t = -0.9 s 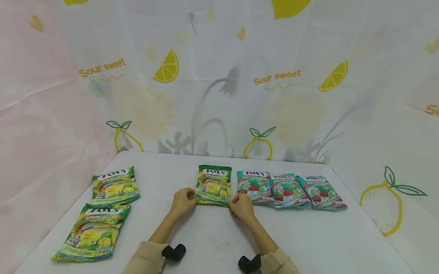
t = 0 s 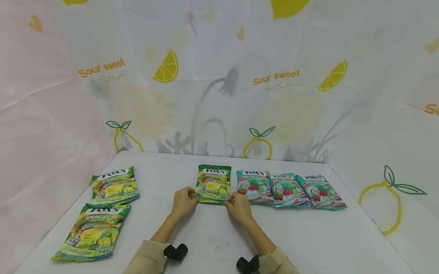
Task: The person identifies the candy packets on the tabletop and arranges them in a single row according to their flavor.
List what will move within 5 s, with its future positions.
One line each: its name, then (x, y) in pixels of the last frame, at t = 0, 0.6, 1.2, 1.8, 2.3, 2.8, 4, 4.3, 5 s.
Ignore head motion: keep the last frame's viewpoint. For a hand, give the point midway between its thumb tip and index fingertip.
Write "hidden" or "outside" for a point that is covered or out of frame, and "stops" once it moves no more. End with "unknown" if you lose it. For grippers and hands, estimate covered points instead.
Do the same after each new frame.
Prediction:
left hand: (192, 197) (191, 199) (189, 202) (185, 205) (177, 210) (162, 215) (109, 225) (91, 230) (74, 239)
right hand: (223, 204) (223, 204) (218, 205) (207, 210) (199, 214) (187, 218) (164, 227) (157, 230) (136, 242)

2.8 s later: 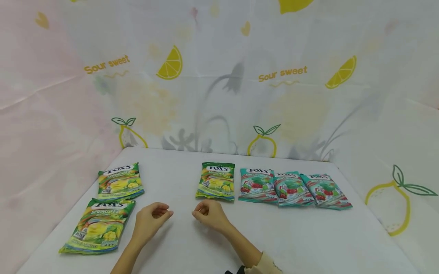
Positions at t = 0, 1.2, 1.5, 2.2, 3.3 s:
left hand: (166, 211) (114, 220) (97, 225) (81, 233) (68, 242)
right hand: (190, 215) (168, 223) (160, 226) (140, 237) (120, 247)

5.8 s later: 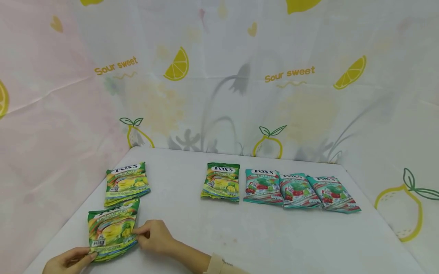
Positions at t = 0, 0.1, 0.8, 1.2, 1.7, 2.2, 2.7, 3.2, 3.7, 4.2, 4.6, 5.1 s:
green Fox's candy packet: (114, 230) (115, 229) (126, 217) (136, 208) (149, 197) (158, 190) (165, 184) (170, 181) (174, 180) (177, 179) (180, 179) (183, 180)
right hand: (130, 236) (132, 235) (142, 226) (150, 218) (160, 209) (168, 201) (174, 195) (178, 191) (181, 189) (185, 187) (187, 187) (191, 187)

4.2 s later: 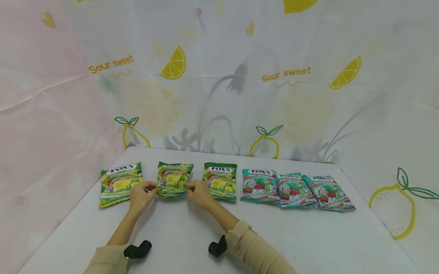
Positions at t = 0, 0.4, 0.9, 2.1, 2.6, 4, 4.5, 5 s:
right hand: (182, 188) (184, 188) (188, 188) (191, 190) (191, 193) (191, 193) (191, 193) (185, 193)

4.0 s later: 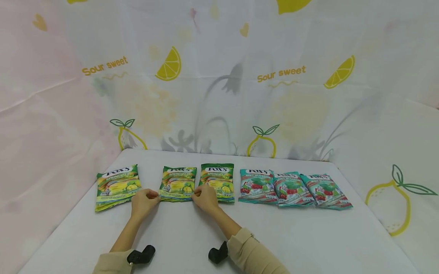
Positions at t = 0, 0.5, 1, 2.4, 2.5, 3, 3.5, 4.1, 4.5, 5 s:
green Fox's candy packet: (118, 186) (118, 186) (118, 186) (118, 186) (118, 186) (119, 185) (121, 187) (120, 195) (118, 200) (121, 199)
left hand: (153, 198) (153, 197) (145, 194) (107, 205) (104, 206) (94, 208) (101, 215) (105, 223) (105, 229) (96, 222)
right hand: (188, 195) (189, 195) (182, 194) (138, 210) (137, 209) (138, 204) (137, 201) (139, 207) (142, 205) (138, 208)

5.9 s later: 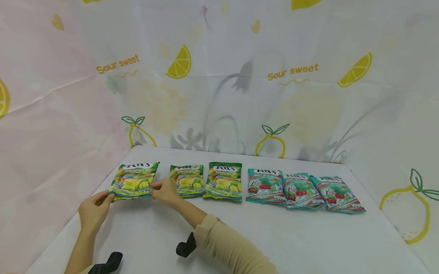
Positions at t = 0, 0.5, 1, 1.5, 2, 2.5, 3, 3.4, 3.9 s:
green Fox's candy packet: (134, 180) (140, 177) (146, 177) (150, 179) (151, 179) stops
left hand: (105, 195) (113, 189) (121, 188) (124, 189) (126, 190) (128, 187) (129, 187) (125, 189) (136, 185)
right hand: (145, 190) (151, 185) (157, 184) (160, 184) (162, 187) (163, 186) (164, 186) (163, 187) (161, 191)

